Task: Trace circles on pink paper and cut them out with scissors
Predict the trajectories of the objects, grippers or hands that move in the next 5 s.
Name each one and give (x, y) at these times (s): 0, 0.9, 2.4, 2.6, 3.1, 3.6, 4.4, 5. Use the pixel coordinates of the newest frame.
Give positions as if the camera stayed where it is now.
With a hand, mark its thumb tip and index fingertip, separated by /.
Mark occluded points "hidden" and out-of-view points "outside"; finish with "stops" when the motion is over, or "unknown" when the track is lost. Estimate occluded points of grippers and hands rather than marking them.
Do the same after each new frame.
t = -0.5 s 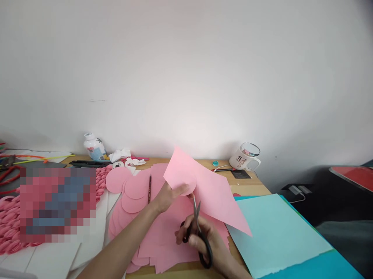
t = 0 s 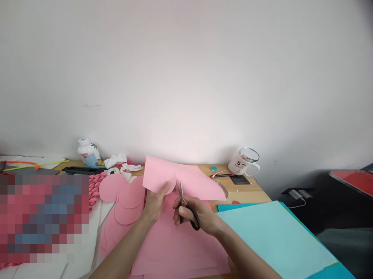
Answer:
pink paper sheet with traced circles: (181, 177) (174, 176) (189, 178) (189, 179) (188, 179) (188, 180) (191, 179) (192, 177)
black-handled scissors: (184, 204) (182, 203) (188, 197) stops
left hand: (172, 182)/(171, 179) (166, 180)/(164, 176) (178, 191)/(173, 184) (178, 192)/(173, 183) (177, 192)/(172, 183) (176, 192)/(170, 182) (175, 188)/(167, 177) (177, 188)/(169, 176)
right hand: (181, 208)/(179, 210) (178, 206)/(173, 210) (183, 205)/(181, 205) (183, 204)/(182, 206) (182, 204)/(182, 206) (183, 203)/(186, 205) (180, 202)/(184, 207) (181, 205)/(182, 205)

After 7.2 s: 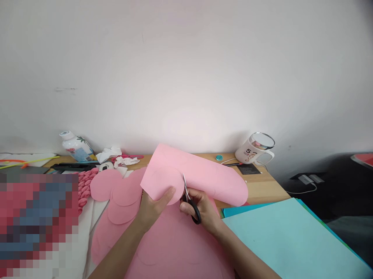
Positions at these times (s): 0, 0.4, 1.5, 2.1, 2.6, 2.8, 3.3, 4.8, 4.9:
pink paper sheet with traced circles: (192, 171) (192, 172) (206, 166) (208, 168) (213, 173) (212, 172) (208, 168) (213, 172) (213, 172)
left hand: (175, 186)/(169, 173) (174, 187)/(168, 172) (175, 188)/(171, 180) (178, 190)/(175, 177) stops

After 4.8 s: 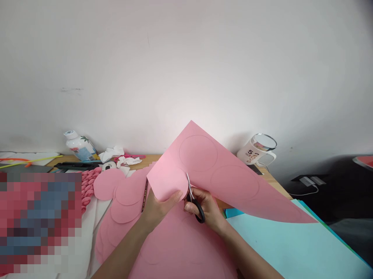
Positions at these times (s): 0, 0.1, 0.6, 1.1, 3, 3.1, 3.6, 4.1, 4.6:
pink paper sheet with traced circles: (216, 172) (216, 172) (216, 173) (213, 174) (178, 178) (176, 165) (181, 163) (181, 164) (185, 169)
black-handled scissors: (192, 197) (192, 197) (192, 197) (193, 198) hidden (211, 191) (219, 178) (192, 197) (192, 196)
left hand: (181, 190)/(178, 177) (181, 190)/(177, 176) (182, 190)/(177, 173) (181, 190)/(175, 172) (148, 173)/(152, 173) (151, 174)/(146, 181) (177, 187)/(175, 185) (173, 182)/(173, 185) (180, 188)/(179, 185)

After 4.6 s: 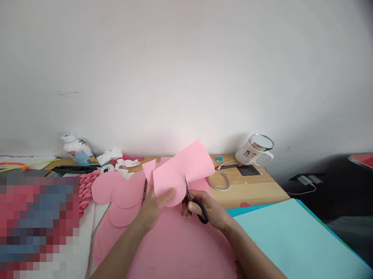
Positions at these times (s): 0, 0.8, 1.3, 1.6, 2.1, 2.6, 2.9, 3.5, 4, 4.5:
left hand: (178, 190)/(178, 187) (178, 189)/(176, 181) (179, 189)/(177, 180) (177, 189)/(176, 179) (177, 190)/(176, 179) (178, 190)/(175, 178) (177, 188)/(176, 179) (176, 188)/(176, 181) (176, 188)/(176, 183) (175, 187)/(175, 184)

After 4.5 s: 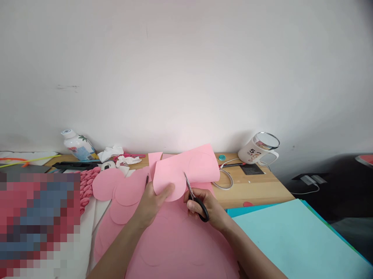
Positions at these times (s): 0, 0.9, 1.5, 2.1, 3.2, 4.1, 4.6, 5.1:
left hand: (176, 185)/(176, 182) (180, 190)/(181, 180) (179, 190)/(180, 184) (177, 187)/(178, 185) (173, 181)/(176, 178) (181, 193)/(182, 188) (180, 190)/(178, 182) (178, 188)/(176, 182)

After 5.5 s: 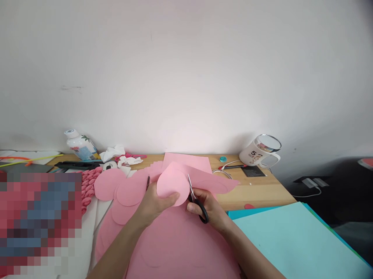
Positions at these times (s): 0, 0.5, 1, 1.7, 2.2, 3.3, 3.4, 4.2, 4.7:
left hand: (180, 193)/(177, 179) (182, 194)/(177, 180) (180, 191)/(178, 184) (180, 191)/(178, 186) (180, 191)/(179, 187) (181, 190)/(179, 184) (180, 190)/(179, 184) (180, 190)/(178, 185) (179, 190)/(178, 182)

